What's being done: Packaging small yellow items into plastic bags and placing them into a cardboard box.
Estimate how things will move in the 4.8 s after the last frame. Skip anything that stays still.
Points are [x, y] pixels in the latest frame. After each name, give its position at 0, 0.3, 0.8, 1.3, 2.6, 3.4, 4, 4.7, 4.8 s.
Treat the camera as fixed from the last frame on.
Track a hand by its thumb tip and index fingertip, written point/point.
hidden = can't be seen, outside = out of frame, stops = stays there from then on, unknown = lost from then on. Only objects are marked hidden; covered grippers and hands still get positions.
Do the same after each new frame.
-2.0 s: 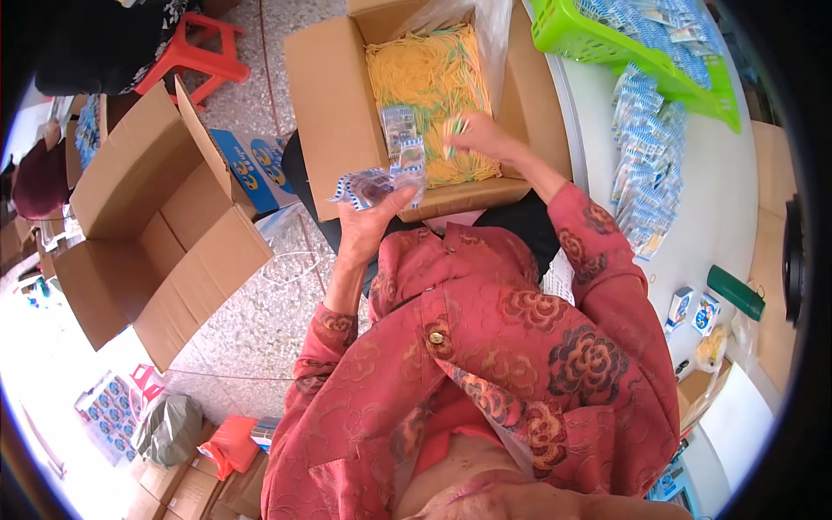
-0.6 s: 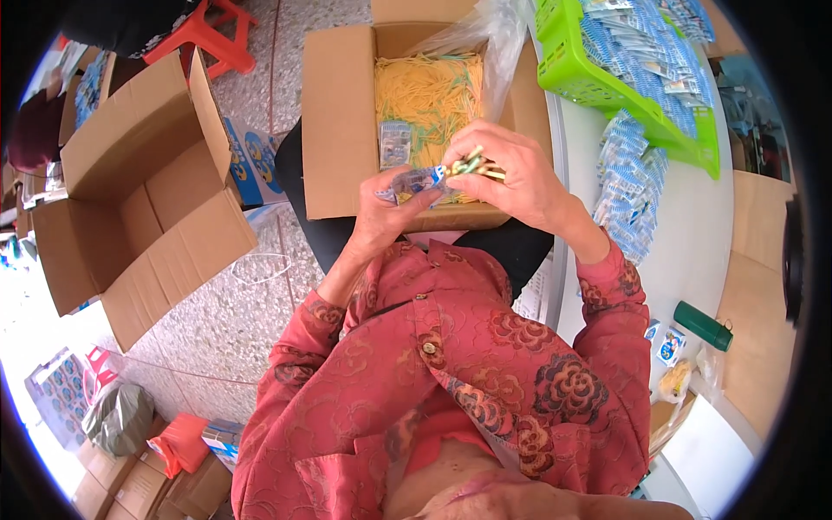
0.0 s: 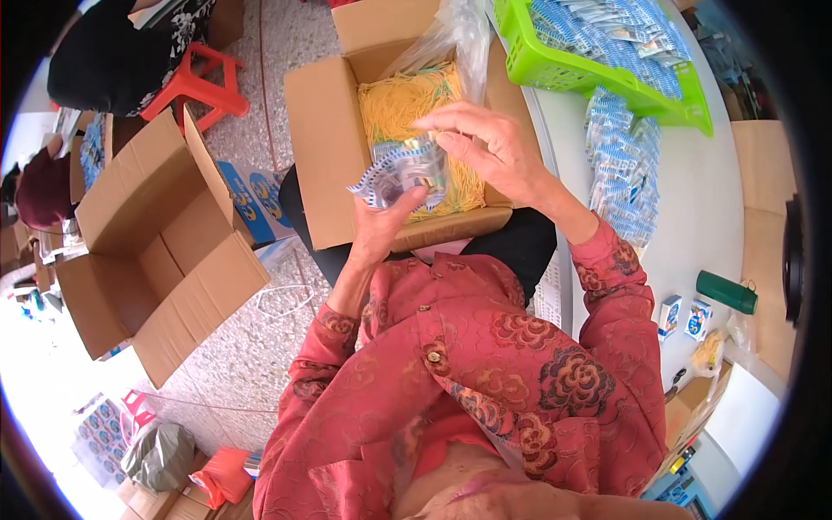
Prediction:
stack of blue-striped plastic bags: [393, 179] [396, 181] [374, 181] [367, 190] [384, 188] [388, 183] [391, 194] [376, 187] [362, 179]
bunch of green and yellow sticks: [419, 146] [417, 144] [476, 120] outside hidden hidden hidden hidden hidden
blue-striped clear plastic bag: [419, 162] [426, 161] [480, 109] outside outside hidden hidden hidden hidden
blue-striped clear plastic bag: hidden hidden hidden hidden hidden [421, 187] [420, 191] [402, 191] [391, 183]
left hand: [421, 188]/[412, 166] [420, 188]/[411, 164] [395, 179]/[402, 174] [387, 188]/[392, 177] [396, 187]/[402, 186] [412, 189]/[410, 168] [419, 199]/[414, 179] [415, 199]/[399, 178] [401, 189]/[388, 169]
right hand: [442, 142]/[426, 128] [451, 155]/[441, 147] [508, 89]/[502, 92] outside outside [430, 161]/[443, 159] [425, 182]/[424, 169] [429, 197]/[422, 183] [415, 186]/[407, 175]

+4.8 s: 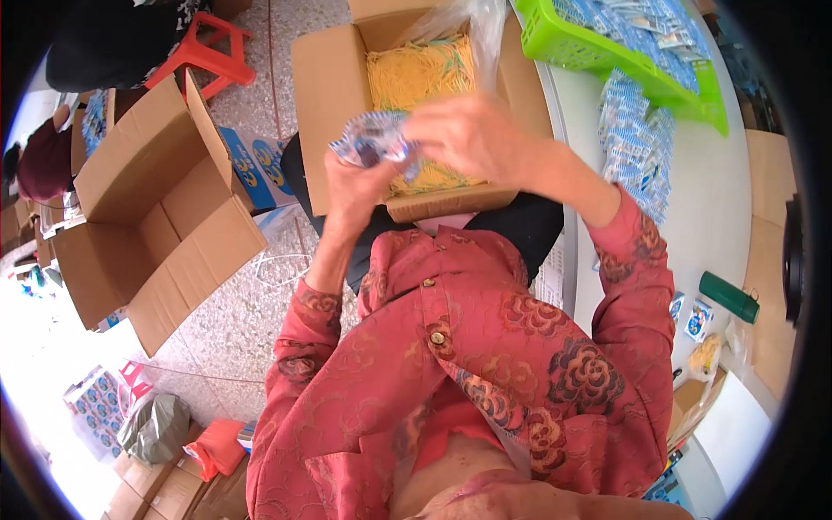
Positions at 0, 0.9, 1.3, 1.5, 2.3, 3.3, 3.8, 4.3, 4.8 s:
stack of blue-striped plastic bags: [367, 143] [363, 157] [363, 164] [362, 162] [351, 165] [399, 179] [405, 174] [409, 166] [407, 154]
bunch of yellow sticks: hidden hidden hidden hidden [450, 173] [456, 124] [440, 128] [440, 130] [431, 123]
blue-striped clear plastic bag: [397, 147] [388, 149] [388, 156] [387, 156] [375, 157] [422, 174] [427, 167] [436, 161] [437, 146]
left hand: [407, 155]/[394, 134] [390, 162]/[378, 143] [391, 167]/[381, 152] [388, 166]/[379, 152] [379, 170]/[361, 145] [424, 185]/[420, 165] [426, 182]/[421, 177] [437, 175]/[435, 156] [433, 166]/[424, 139]
right hand: [421, 151]/[414, 139] [434, 135]/[436, 133] [431, 150]/[433, 147] [431, 150]/[432, 148] [445, 173]/[446, 168] [443, 139]/[437, 135] [428, 147]/[430, 136] [437, 139]/[428, 120] [464, 116]/[437, 98]

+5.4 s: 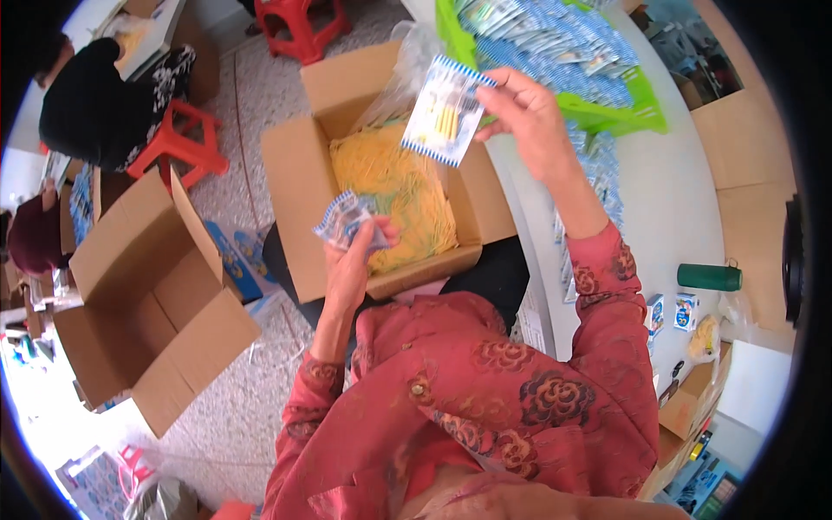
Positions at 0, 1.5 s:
stack of blue-striped plastic bags: [351, 224] [383, 229]
left hand: [367, 222]/[378, 217] [393, 232]/[395, 222]
right hand: [483, 91]/[471, 86] [395, 215]/[399, 205]

